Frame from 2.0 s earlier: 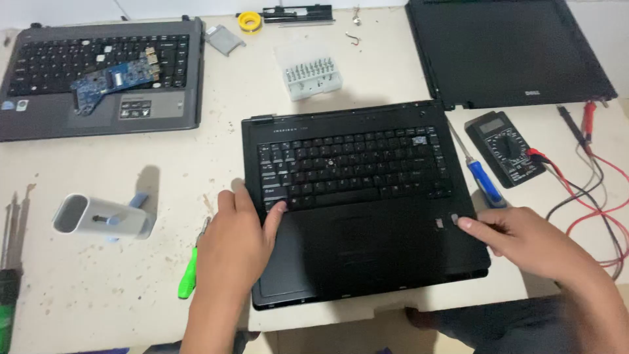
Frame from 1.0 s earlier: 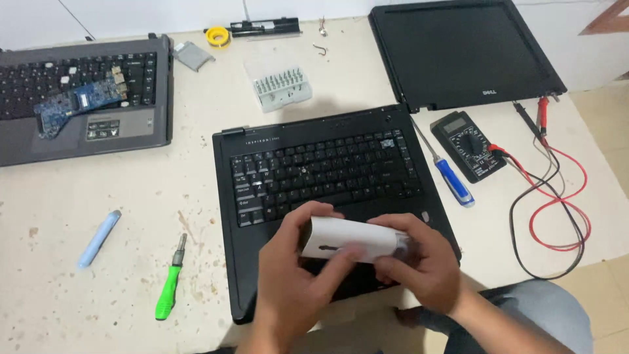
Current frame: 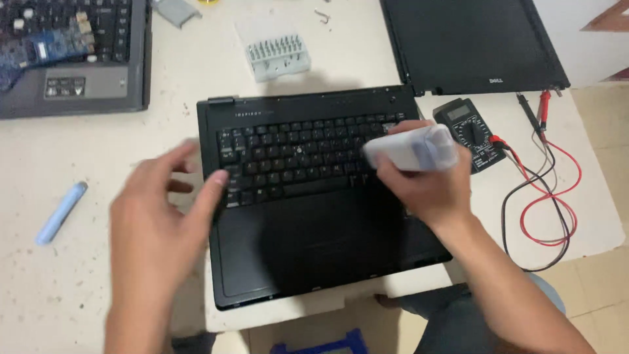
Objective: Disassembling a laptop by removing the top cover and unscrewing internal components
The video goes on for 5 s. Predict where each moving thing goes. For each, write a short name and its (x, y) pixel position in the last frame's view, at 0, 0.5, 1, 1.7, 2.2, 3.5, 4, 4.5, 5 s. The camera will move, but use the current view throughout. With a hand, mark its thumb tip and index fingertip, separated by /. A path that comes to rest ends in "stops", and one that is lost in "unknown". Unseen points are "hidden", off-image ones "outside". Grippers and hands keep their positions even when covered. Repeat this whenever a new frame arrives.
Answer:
white cleaning brush: (411, 149) (352, 238) (401, 283) (252, 126) (416, 64) (419, 238) (440, 251) (405, 179) (283, 139)
left hand: (219, 176)/(196, 142) (216, 212)/(213, 197) (215, 214)/(213, 198) (209, 226)/(221, 190) (211, 223)/(202, 166) (231, 210)/(224, 199) (228, 208)/(224, 187) (220, 212)/(223, 193) (220, 214)/(232, 175)
right hand: (381, 157)/(393, 140) (341, 237)/(335, 211) (379, 325)/(358, 290) (225, 146)/(228, 119) (388, 88)/(394, 77) (403, 244)/(404, 208) (404, 249)/(415, 225) (377, 182)/(388, 172) (249, 148)/(262, 131)

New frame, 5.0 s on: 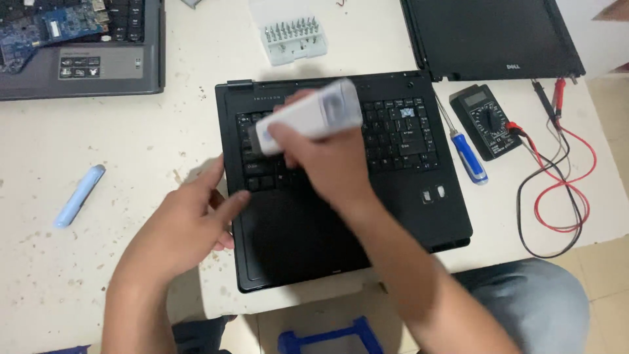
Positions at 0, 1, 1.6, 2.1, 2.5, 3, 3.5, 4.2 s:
white cleaning brush: (309, 118) (305, 121) (310, 191) (403, 174) (391, 216) (389, 267) (443, 232) (242, 43)
left hand: (245, 195)/(253, 157) (246, 203)/(222, 147) (246, 206)/(237, 140) (247, 203)/(241, 141) (250, 202)/(243, 145) (247, 206)/(236, 150) (244, 205)/(238, 146) (247, 223)/(225, 155)
right hand: (273, 128)/(287, 110) (274, 140)/(282, 114) (275, 209)/(286, 188) (399, 187)/(389, 184) (354, 222)/(364, 205) (349, 269)/(358, 242) (418, 236)/(437, 205) (223, 67)/(223, 37)

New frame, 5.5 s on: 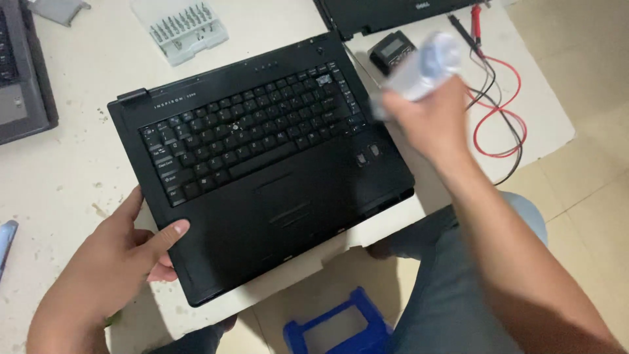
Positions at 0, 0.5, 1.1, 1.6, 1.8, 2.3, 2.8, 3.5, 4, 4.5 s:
white cleaning brush: (419, 73) (279, 250) (336, 120) (309, 156) (310, 158) outside (1, 227) stops
black laptop top cover with keyboard: (259, 165) (259, 165) (259, 165) (259, 165) (259, 165) (259, 165) (271, 162) (270, 100) (245, 82) (116, 83)
left hand: (182, 222)/(174, 189) (181, 224)/(174, 192) (217, 179)/(158, 113) (285, 181)/(270, 167) (273, 187)/(241, 176) outside unknown
right hand: (379, 99)/(391, 84) (257, 267)/(246, 232) (342, 127)/(330, 103) (332, 158)/(326, 137) (338, 168)/(327, 126) (374, 100)/(377, 74) (369, 116)/(378, 115) (397, 70)/(381, 52) (415, 78)/(342, 53) (359, 102)/(341, 62)

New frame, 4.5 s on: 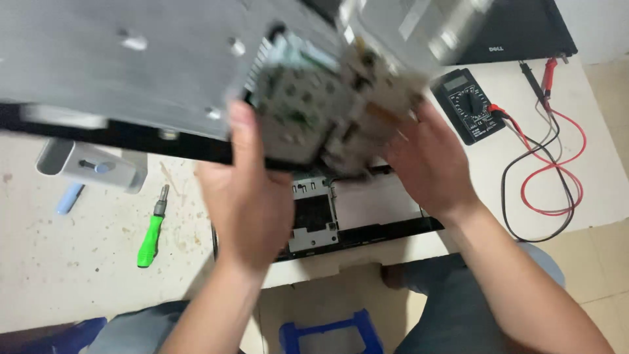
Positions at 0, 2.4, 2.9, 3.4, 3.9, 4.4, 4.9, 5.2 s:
white cleaning brush: (92, 165) (92, 165) (92, 165) (96, 162) (62, 189) (115, 180) stops
black laptop top cover with keyboard: (216, 64) (104, 49) stops
light blue cleaning pen: (71, 197) (71, 197) (71, 197) (71, 197) (88, 173) (61, 134) stops
right hand: (414, 123)/(405, 84) (496, 94)/(441, 87) (493, 87)/(443, 87) (474, 100)/(448, 100) (467, 112)/(473, 90) (425, 135)/(423, 118) (334, 149)/(331, 141) (394, 120)/(393, 121)

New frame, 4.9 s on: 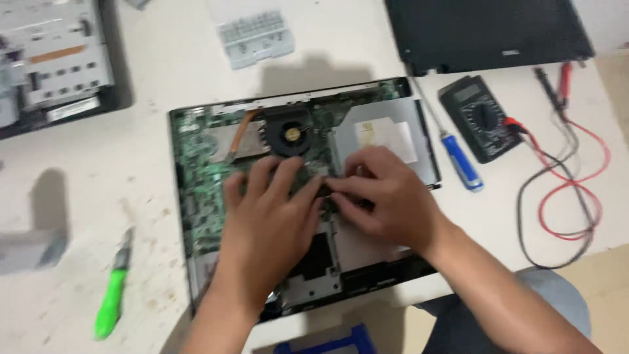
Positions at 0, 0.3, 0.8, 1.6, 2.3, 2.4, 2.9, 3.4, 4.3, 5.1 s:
blue-handled screwdriver: (458, 157) (459, 160) (461, 165) (435, 106) (397, 130) (395, 137) (386, 141) (390, 139) (392, 129) (396, 130)
left hand: (320, 197)/(318, 185) (284, 205)/(284, 179) (195, 209)/(191, 184) (321, 216)/(323, 189) (322, 215)/(323, 190) (321, 215)/(323, 190) (319, 214)/(320, 185) stops
right hand: (332, 195)/(328, 184) (404, 157)/(403, 158) (457, 184)/(464, 158) (404, 107)/(462, 63) (357, 148)/(403, 94) (370, 158)/(412, 100) (379, 157)/(387, 113) (399, 146)/(413, 103) (413, 140)/(421, 94) (421, 137)/(434, 101)

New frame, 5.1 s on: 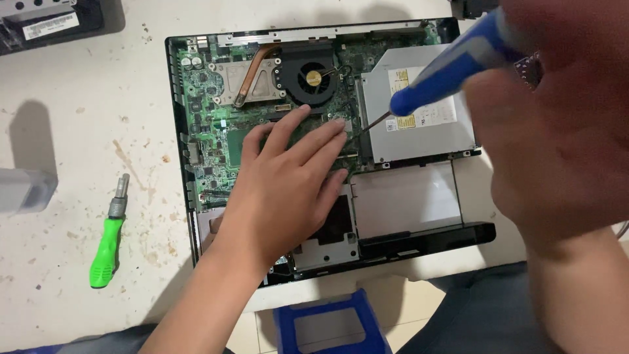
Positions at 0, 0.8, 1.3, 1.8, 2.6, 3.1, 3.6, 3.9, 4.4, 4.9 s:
blue-handled screwdriver: (447, 72) (448, 68) (449, 75) (445, 75) (519, 49) (533, 44) (455, 47) (439, 56) stops
left hand: (342, 170)/(345, 134) (302, 142)/(317, 109) (196, 99)/(210, 98) (204, 104)/(215, 98) (348, 145)/(345, 130) (357, 124)/(356, 127) (330, 145)/(324, 121) (328, 140)/(330, 128) stops
right hand: (494, 71)/(532, 12) (499, 65)/(527, 9) (507, 70)/(535, 12) (479, 73)/(521, 21) (580, 67)/(600, 34) (584, 78)/(609, 44) (514, 44)/(563, 6) (465, 52)/outside (468, 54)/(530, 8) (481, 49)/(535, 12)

